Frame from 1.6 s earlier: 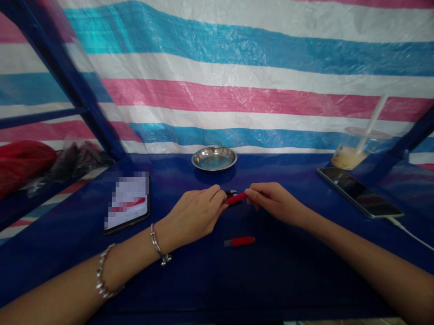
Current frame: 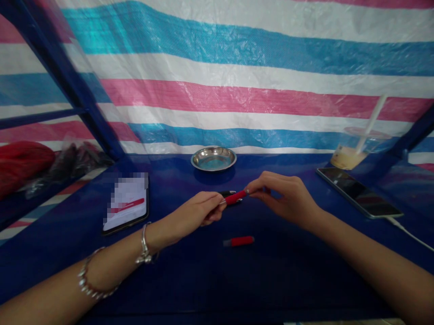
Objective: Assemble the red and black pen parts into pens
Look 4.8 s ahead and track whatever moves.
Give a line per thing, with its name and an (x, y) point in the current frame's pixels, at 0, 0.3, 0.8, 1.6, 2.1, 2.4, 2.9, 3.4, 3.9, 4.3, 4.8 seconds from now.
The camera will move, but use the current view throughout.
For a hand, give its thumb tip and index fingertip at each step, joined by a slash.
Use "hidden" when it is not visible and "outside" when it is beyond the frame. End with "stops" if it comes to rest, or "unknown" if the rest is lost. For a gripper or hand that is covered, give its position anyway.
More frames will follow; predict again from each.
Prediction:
red pen barrel: (235, 198) (234, 207) (233, 216) stops
red pen barrel: (231, 201) (231, 201) (228, 202) (235, 202) (235, 198) (236, 198) (231, 199) (230, 210) stops
silver pen tip: (247, 192) (258, 192) hidden hidden hidden hidden hidden hidden hidden hidden hidden
silver pen tip: (240, 200) (240, 200) (239, 201) (247, 199) (249, 194) (248, 194) (254, 192) hidden hidden hidden hidden
silver pen tip: hidden (236, 196) (236, 196) hidden hidden hidden hidden (235, 196) (237, 196) (246, 200) hidden
left hand: (224, 194)/(219, 214) (224, 208)/(219, 214) (219, 206)/(218, 202) (224, 207)/(221, 206) (224, 203)/(223, 202) (225, 204)/(223, 203) (220, 202)/(219, 202) (217, 199)/(218, 197) (217, 202)/(215, 201) (222, 205)/(222, 202) (223, 204)/(221, 204)
right hand: (255, 194)/(249, 196) (260, 192)/(257, 192) (261, 198)/(256, 195) (245, 210)/(246, 200) (244, 204)/(243, 194) (247, 191)/(246, 193) (257, 193)/(252, 194) (259, 195)/(256, 199) (250, 197)/(248, 195) (245, 202)/(247, 206) (245, 199)/(246, 198)

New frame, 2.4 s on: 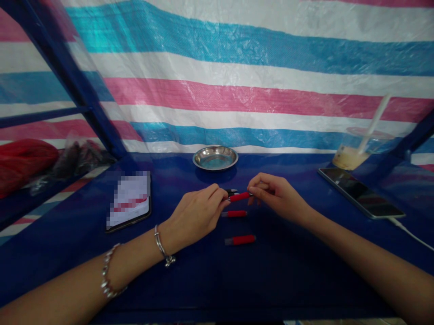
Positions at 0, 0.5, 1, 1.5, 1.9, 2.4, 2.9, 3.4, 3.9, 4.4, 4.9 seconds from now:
red pen barrel: (239, 197) (233, 197) (233, 209) (233, 209) (233, 209) (233, 209) (233, 209) (233, 209) (233, 209) (231, 200) (230, 195)
black pen barrel: hidden hidden (229, 197) (229, 197) (236, 199) (237, 197) (237, 198) (237, 198) (238, 199) (258, 204) (258, 204)
silver pen tip: hidden hidden (237, 195) (239, 195) (248, 199) hidden hidden hidden hidden (254, 193) (268, 193)
left hand: (227, 203)/(225, 201) (223, 200)/(222, 201) (219, 198)/(220, 195) (219, 200)/(217, 200) (224, 203)/(225, 201) (226, 202)/(223, 203) (225, 202)/(224, 202) (226, 202)/(224, 202) (226, 201)/(225, 200) (225, 202)/(226, 199) (221, 201)/(223, 196)
right hand: (249, 190)/(248, 192) (259, 192)/(255, 193) (261, 194)/(258, 198) (252, 196)/(250, 193) (247, 201)/(249, 205) (247, 197)/(248, 197) (248, 194)/(250, 199) (246, 197)/(249, 196) (249, 197)/(251, 196) (254, 196)/(251, 197) (270, 189)/(270, 193)

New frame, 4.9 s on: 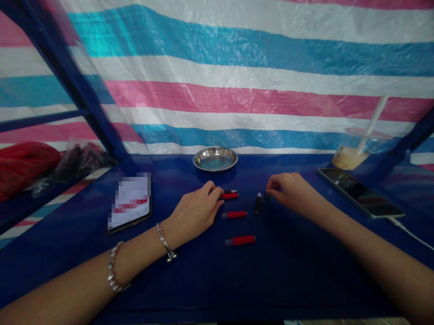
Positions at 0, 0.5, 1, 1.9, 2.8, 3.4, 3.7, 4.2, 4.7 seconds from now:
red pen barrel: (230, 196) (230, 198) (231, 203) (232, 210) stops
black pen barrel: (258, 204) (258, 204) (258, 204) (258, 204) (258, 204) (258, 204) (258, 204) (234, 203) (234, 205)
left hand: (221, 202)/(223, 197) (221, 202)/(222, 198) (223, 202)/(221, 202) (225, 203)/(221, 206) (226, 205)/(229, 200) (223, 204)/(223, 203) (224, 205)/(226, 202) (224, 204)/(227, 205) (225, 204)/(229, 205)
right hand: (270, 190)/(269, 194) (278, 194)/(276, 195) (266, 181)/(275, 189) (247, 203)/(255, 208) (234, 213)/(233, 213) (256, 188)/(249, 184) (251, 199)/(247, 199) (249, 204)/(245, 202) (256, 204)/(248, 203)

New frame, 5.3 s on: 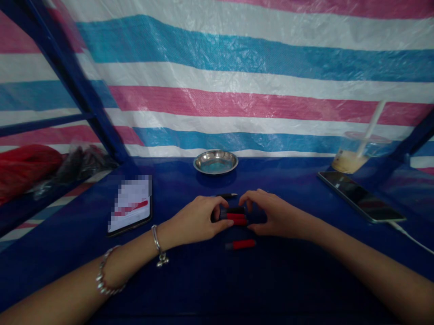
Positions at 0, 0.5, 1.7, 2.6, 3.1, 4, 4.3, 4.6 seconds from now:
black pen barrel: (227, 196) (227, 196) (227, 196) (227, 196) (224, 196) (236, 199) stops
silver pen tip: (234, 195) (234, 195) (234, 195) (234, 195) (234, 195) (249, 199) stops
left hand: (232, 224)/(230, 212) (227, 223)/(229, 212) (226, 225)/(231, 210) (231, 215)/(228, 205) (214, 199)/(213, 197) (222, 202)/(225, 199) stops
right hand: (254, 226)/(242, 211) (256, 220)/(243, 211) (257, 217)/(242, 211) (257, 216)/(243, 211) (256, 206)/(247, 202) (249, 199)/(251, 207) stops

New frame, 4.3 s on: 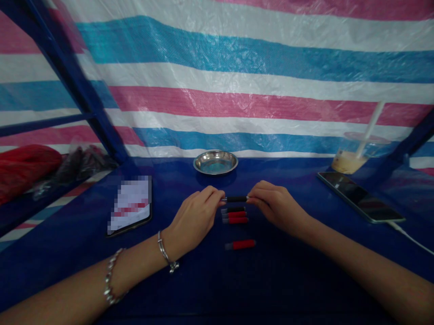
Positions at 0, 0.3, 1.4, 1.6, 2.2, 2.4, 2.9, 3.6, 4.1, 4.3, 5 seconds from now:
silver pen tip: (248, 198) (249, 198) (265, 219) (265, 219) (267, 220) (267, 219) (268, 216) (263, 194) hidden hidden hidden
left hand: (220, 204)/(225, 200) (222, 204)/(227, 202) (225, 200)/(226, 197) (223, 200)/(223, 198) (220, 204)/(224, 203) (221, 203)/(226, 203) (223, 201)/(223, 202) (221, 198)/(224, 194) (222, 198)/(223, 195) (225, 200)/(219, 205) (238, 234)/(233, 228)
right hand: (250, 198)/(248, 205) (251, 199)/(248, 205) (247, 199)/(246, 196) (252, 196)/(252, 195) (270, 222)/(264, 219) (270, 223)/(264, 221) (273, 218)/(266, 219) (264, 193)/(262, 193) (262, 201)/(259, 197) (256, 207)/(254, 205) (265, 200)/(265, 199)

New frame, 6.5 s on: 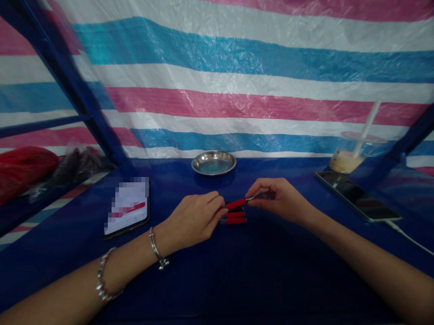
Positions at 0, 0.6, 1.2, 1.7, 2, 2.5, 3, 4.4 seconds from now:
red pen barrel: (236, 204) (235, 204) (235, 200) (235, 201) (235, 201) (223, 196) (226, 200) (228, 199)
red pen barrel: (235, 221) (235, 221) (235, 221) (235, 221) (235, 221) (235, 221) (235, 221) (235, 204)
left hand: (225, 212)/(222, 213) (226, 212)/(223, 217) (225, 208)/(223, 210) (225, 208)/(223, 210) (224, 207)/(223, 210) (215, 200)/(210, 202) (215, 200)/(213, 199) (224, 208)/(222, 208)
right hand: (249, 203)/(248, 200) (248, 202)/(248, 200) (248, 198)/(246, 195) (248, 195)/(249, 200) (249, 197)/(250, 203) (263, 189)/(265, 193) (270, 203)/(269, 203) (251, 202)/(250, 197)

